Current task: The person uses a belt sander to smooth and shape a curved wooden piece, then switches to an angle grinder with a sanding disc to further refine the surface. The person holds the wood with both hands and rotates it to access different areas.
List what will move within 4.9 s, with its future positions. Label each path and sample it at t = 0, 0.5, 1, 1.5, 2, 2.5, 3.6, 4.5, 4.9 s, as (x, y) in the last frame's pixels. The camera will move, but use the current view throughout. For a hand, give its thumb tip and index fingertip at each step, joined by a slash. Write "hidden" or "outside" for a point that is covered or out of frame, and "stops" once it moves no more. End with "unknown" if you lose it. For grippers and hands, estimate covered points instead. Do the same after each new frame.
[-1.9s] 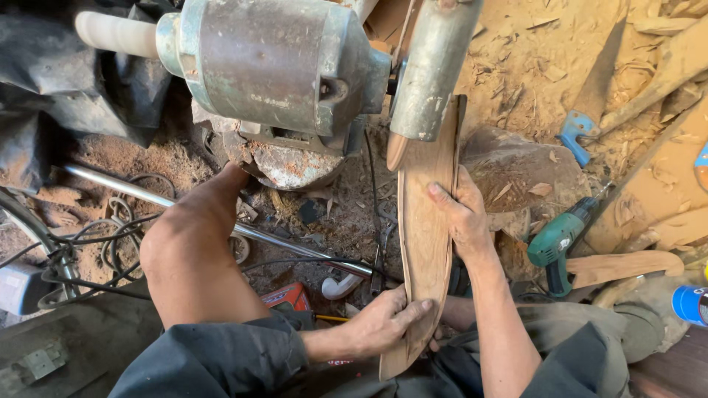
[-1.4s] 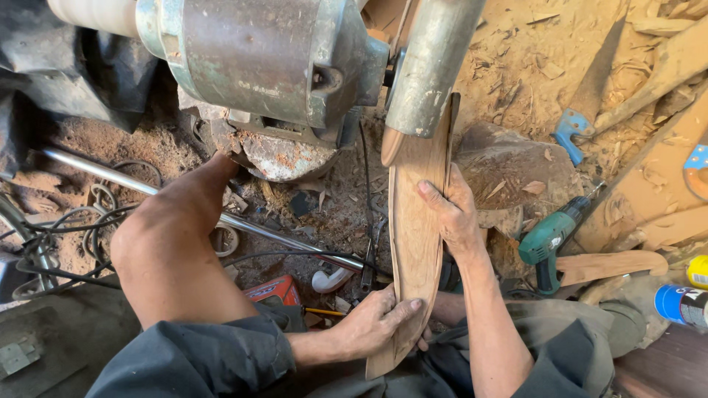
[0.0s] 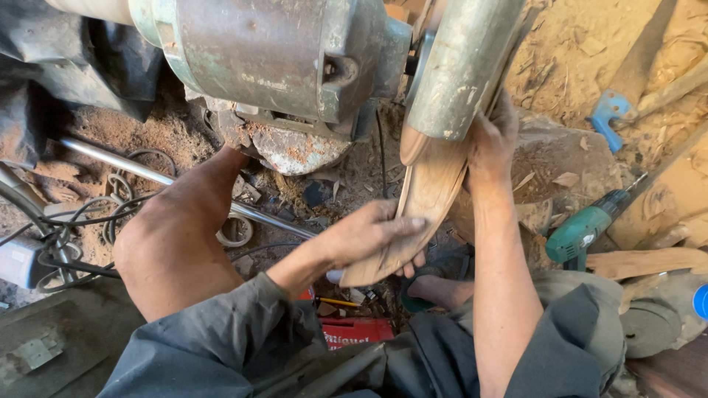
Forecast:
curved carved wooden piece: (440, 171) (516, 149) (634, 204) (607, 232) (587, 224) (564, 185) (406, 171) stops
left hand: (422, 216)/(426, 229) (399, 237)/(407, 233) (414, 225)/(436, 242) (435, 279)/(440, 258) (440, 282)/(447, 271) (439, 256)/(450, 246) (408, 180)/(412, 178) (407, 178)/(413, 178) (403, 191)/(410, 192)
right hand: (469, 100)/(474, 72) (535, 142)/(544, 120) (614, 227)/(629, 192) (657, 231)/(633, 196) (636, 221)/(593, 186) (590, 216)/(558, 164) (443, 105)/(441, 85) (436, 107)/(437, 85) (428, 124)/(432, 101)

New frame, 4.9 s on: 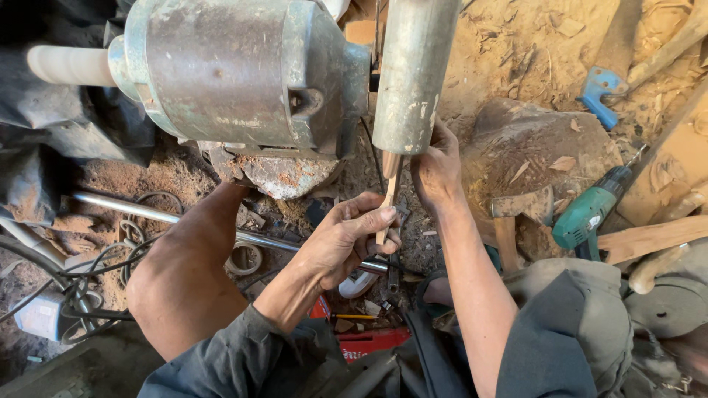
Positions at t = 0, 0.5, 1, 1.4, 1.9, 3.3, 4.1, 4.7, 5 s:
curved carved wooden piece: (391, 190) (391, 194) (392, 206) (396, 214) (412, 200) (393, 215) (447, 186) (480, 175) (483, 174)
left hand: (387, 210)/(395, 208) (382, 232)/(391, 227) (384, 259)/(390, 254) (387, 285)/(393, 275) (406, 277)/(408, 255) (384, 279)/(391, 263) (409, 333)/(396, 288) (410, 322)/(381, 269) (406, 317)/(379, 266)
right hand: (406, 139)/(406, 116) (401, 154)/(401, 132) (400, 177)/(401, 150) (400, 202)/(406, 165) (428, 163)/(432, 119) (401, 170)/(405, 141) (474, 196)/(453, 160) (499, 196)/(461, 169) (505, 195)/(467, 163)

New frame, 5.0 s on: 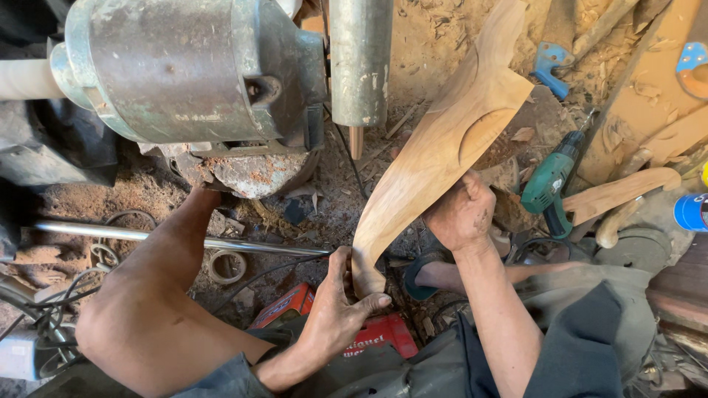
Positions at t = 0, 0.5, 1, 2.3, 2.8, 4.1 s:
curved carved wooden piece: (442, 146) (448, 144) (444, 139) (478, 298) (393, 277) (401, 211)
left hand: (386, 296)/(354, 250) (378, 288)/(356, 245) (386, 279)/(370, 238) (387, 221)/(398, 217) (409, 239)/(403, 218) (420, 253)/(382, 187)
right hand: (465, 163)/(426, 138) (467, 154)/(432, 130) (473, 143)/(436, 120) (396, 271)/(384, 242) (441, 210)/(437, 184) (431, 178)/(435, 156)

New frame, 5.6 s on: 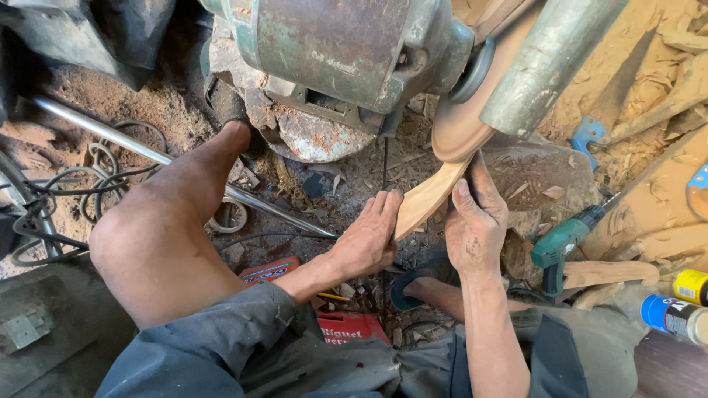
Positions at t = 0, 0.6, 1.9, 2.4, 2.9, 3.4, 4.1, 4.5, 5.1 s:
curved carved wooden piece: (412, 208) (406, 209) (411, 207) (408, 227) (431, 247) (449, 268) (475, 262) (505, 258) (541, 259)
left hand: (387, 241)/(399, 198) (380, 240)/(395, 199) (391, 234)/(403, 194) (381, 253)/(397, 213) (417, 276)/(421, 226) (433, 275)/(437, 254) (423, 245)/(422, 236) (289, 87)/(251, 100) (284, 68)/(243, 81)
right hand: (461, 183)/(469, 145) (453, 185)/(462, 149) (457, 179)/(462, 142) (457, 217)/(470, 175) (513, 240)/(516, 211) (534, 237)/(527, 210) (534, 250)/(541, 233) (565, 257)/(569, 248) (639, 292)/(634, 277)

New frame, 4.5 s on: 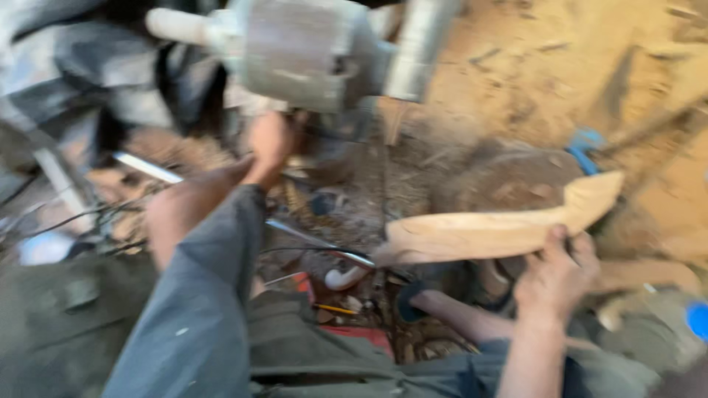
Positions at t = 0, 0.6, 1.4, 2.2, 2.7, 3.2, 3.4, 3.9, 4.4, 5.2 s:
curved carved wooden piece: (498, 232) (513, 227) (517, 188) (608, 225) (681, 274) (642, 285) (642, 280) (646, 283) (651, 255) (692, 249)
left hand: (308, 117)/(282, 131) (305, 104)/(276, 118) (347, 228)/(340, 221) (616, 269)/(671, 212) (670, 224)/outside (659, 258)/(653, 220) (686, 276)/(683, 240) (659, 242)/(662, 247) (635, 246)/(645, 242) (653, 256)/(657, 246)
right hand: (555, 223)/(558, 215) (648, 254)/(644, 242) (632, 238)/(632, 230) outside outside (613, 347)/(633, 347) (593, 344)/(612, 346) (661, 349)/(677, 342) (679, 300)/(649, 277) outside

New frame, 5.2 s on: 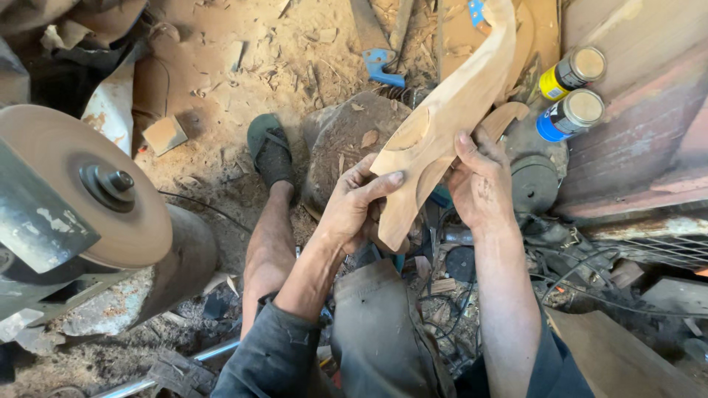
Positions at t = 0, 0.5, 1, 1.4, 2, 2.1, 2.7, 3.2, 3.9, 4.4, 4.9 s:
curved carved wooden piece: (445, 124) (436, 111) (384, 132) (352, 133) (356, 130) (335, 125) (350, 153) stops
orange and black angle grinder: hidden hidden hidden hidden hidden hidden hidden (566, 275) (495, 213) (487, 238) (497, 224)
left hand: (400, 178)/(402, 162) (390, 193)/(403, 164) (381, 182)/(377, 170) (354, 163)/(359, 141) (354, 153)/(351, 141) (328, 150)/(327, 139) (329, 205)/(327, 198) (433, 281)/(426, 241) (471, 285)/(460, 238) (437, 316)/(452, 264) (441, 305)/(450, 268)
right hand: (462, 138)/(451, 114) (445, 163)/(433, 132) (487, 194)/(472, 171) (532, 316)/(526, 310) (516, 303)/(516, 297) (529, 307)/(533, 301) (477, 323)/(497, 317) (521, 291)/(580, 261) (515, 214)/(476, 187) (504, 217)/(474, 200) (506, 212)/(480, 200)

